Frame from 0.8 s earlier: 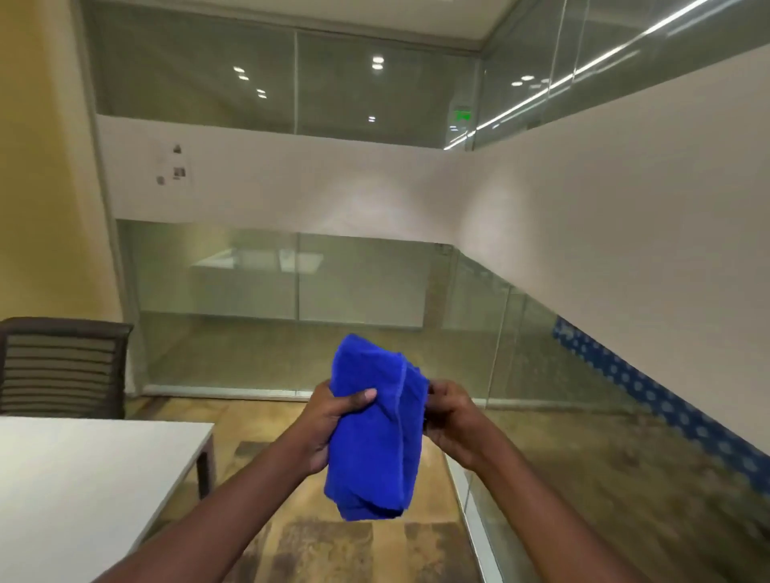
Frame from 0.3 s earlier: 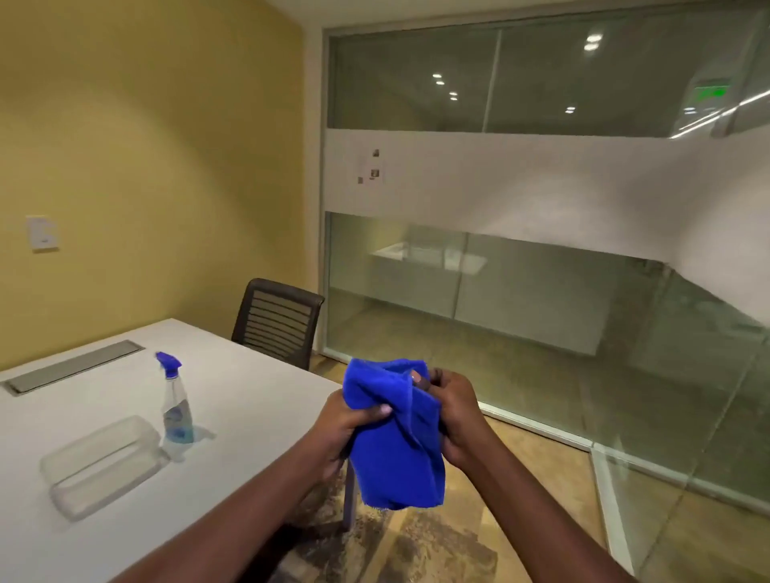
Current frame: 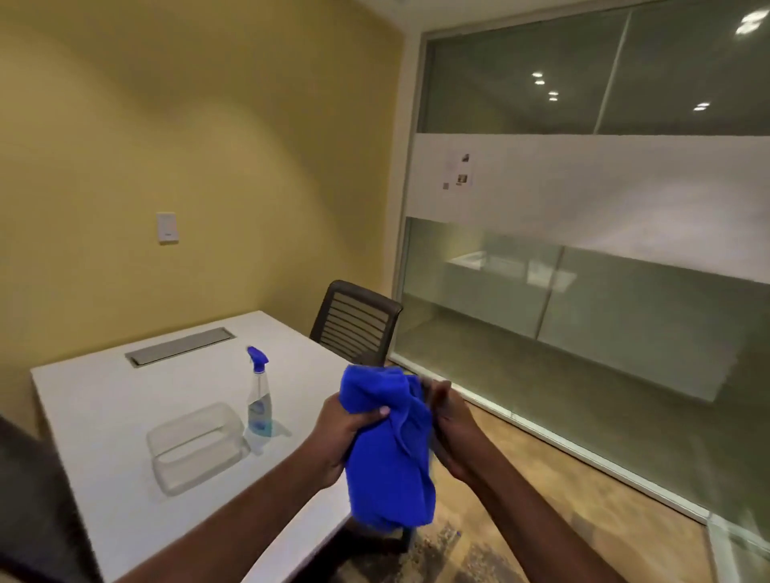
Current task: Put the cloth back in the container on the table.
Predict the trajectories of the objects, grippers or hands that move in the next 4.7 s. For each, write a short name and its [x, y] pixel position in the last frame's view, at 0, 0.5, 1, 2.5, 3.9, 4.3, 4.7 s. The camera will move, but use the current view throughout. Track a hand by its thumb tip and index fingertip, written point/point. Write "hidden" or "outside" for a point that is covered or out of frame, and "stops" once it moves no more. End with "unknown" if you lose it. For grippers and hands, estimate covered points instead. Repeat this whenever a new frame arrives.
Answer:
blue cloth: [387, 445] [271, 374] [206, 376] [181, 439] [183, 446] [182, 440] [191, 435]
left hand: [394, 409]/[387, 390] [269, 341]/[266, 332] [193, 352]/[190, 350] [172, 438]/[163, 432] [181, 456]/[173, 433] [179, 443]/[175, 441] [197, 424]/[167, 426]
right hand: [411, 382]/[390, 385] [273, 355]/[272, 350] [207, 357]/[205, 349] [180, 442]/[181, 439] [184, 461]/[179, 442] [183, 448]/[182, 442] [221, 415]/[228, 407]

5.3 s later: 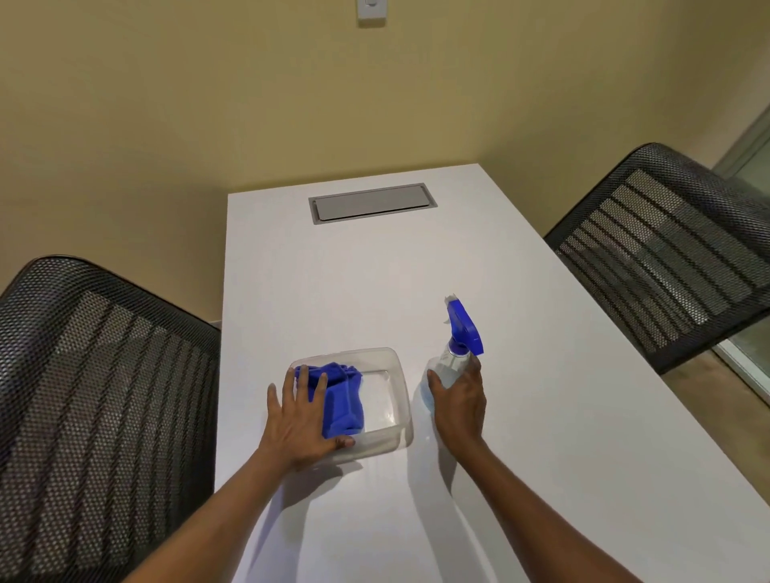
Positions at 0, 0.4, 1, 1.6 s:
clear spray bottle with blue trigger: [452, 364] [455, 356] [410, 353] [391, 375]
right hand: [429, 370]/[462, 353] [439, 362]/[464, 347] [393, 358]/[424, 347] [371, 383]/[402, 369]

